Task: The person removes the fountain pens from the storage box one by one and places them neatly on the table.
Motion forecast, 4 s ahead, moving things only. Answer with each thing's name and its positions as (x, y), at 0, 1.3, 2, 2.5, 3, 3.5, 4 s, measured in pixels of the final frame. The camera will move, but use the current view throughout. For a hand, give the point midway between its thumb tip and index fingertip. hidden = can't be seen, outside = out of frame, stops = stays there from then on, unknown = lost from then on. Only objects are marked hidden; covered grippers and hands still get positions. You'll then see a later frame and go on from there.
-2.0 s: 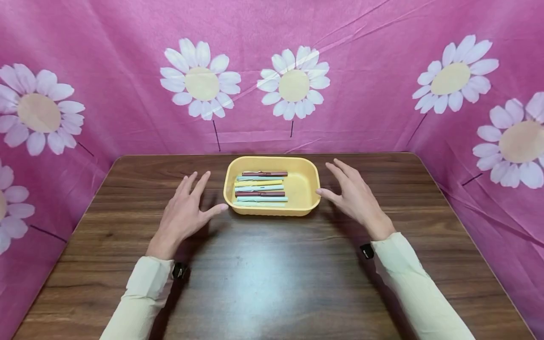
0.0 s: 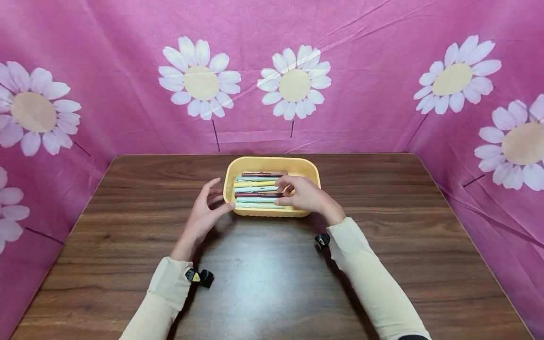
pale green fountain pen: (260, 205) (260, 205) (259, 208) (260, 208) (260, 205) (264, 202) (272, 195)
right hand: (280, 196) (268, 207) (270, 208) (271, 209) (271, 207) (273, 204) (280, 197)

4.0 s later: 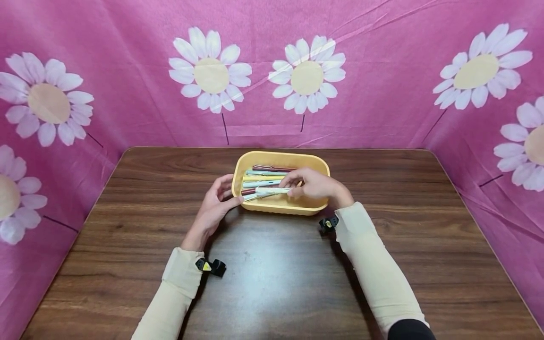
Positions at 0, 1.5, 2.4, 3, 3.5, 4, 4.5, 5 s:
pale green fountain pen: (281, 191) (310, 176) (326, 174) (330, 173) (336, 174) (342, 173) (352, 179) (351, 180)
right hand: (290, 193) (322, 177) (340, 174) (344, 175) (352, 176) (360, 176) (371, 178) (370, 179)

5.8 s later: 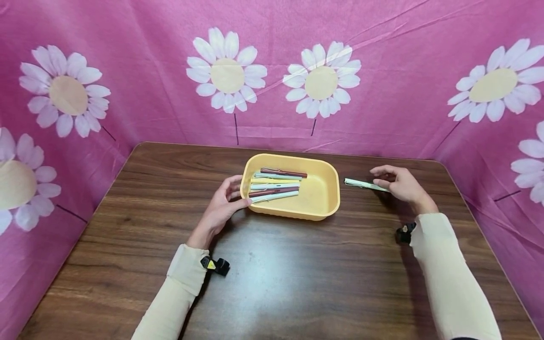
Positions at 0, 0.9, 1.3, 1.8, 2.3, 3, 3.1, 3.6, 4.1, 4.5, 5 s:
right hand: (381, 176) (357, 168) (336, 172) (312, 177) (291, 186) (277, 203) (277, 199) (275, 200) (270, 204) (272, 205) (270, 201)

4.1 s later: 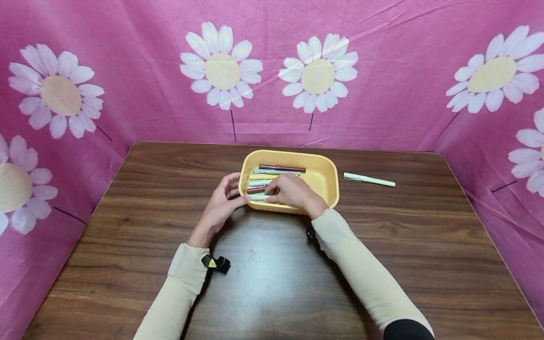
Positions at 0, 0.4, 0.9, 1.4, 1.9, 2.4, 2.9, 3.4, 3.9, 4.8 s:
light blue fountain pen: (266, 197) (266, 198) (268, 193) (272, 188) (285, 184) (299, 180) (311, 180) (330, 179) (339, 179) (357, 180)
right hand: (268, 200) (271, 202) (268, 197) (273, 190) (289, 186) (303, 182) (316, 183) (334, 181) (343, 180) (364, 182)

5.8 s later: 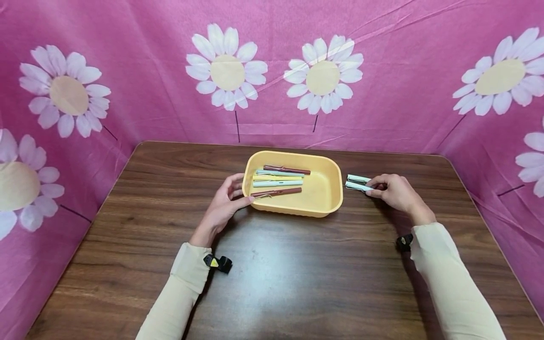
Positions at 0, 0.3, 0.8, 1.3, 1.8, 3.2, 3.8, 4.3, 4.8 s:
light blue fountain pen: (368, 189) (368, 188) (367, 187) (380, 192) stops
right hand: (375, 191) (376, 190) (376, 187) (367, 178) (349, 171) (296, 188) (275, 194) (274, 198) (277, 194)

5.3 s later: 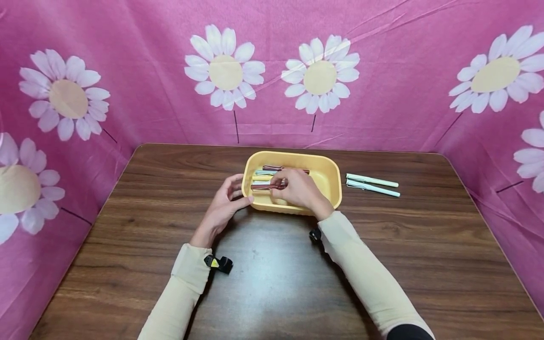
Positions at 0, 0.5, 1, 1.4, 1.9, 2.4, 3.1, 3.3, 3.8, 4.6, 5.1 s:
dark red fountain pen: (273, 187) (280, 188) (286, 185) (293, 183) (308, 180) (322, 179) (340, 179) (342, 179) (345, 179) (350, 180) (357, 181)
right hand: (275, 191) (282, 192) (289, 189) (296, 186) (312, 182) (328, 183) (348, 181) (348, 182) (351, 182) (357, 181) (364, 184)

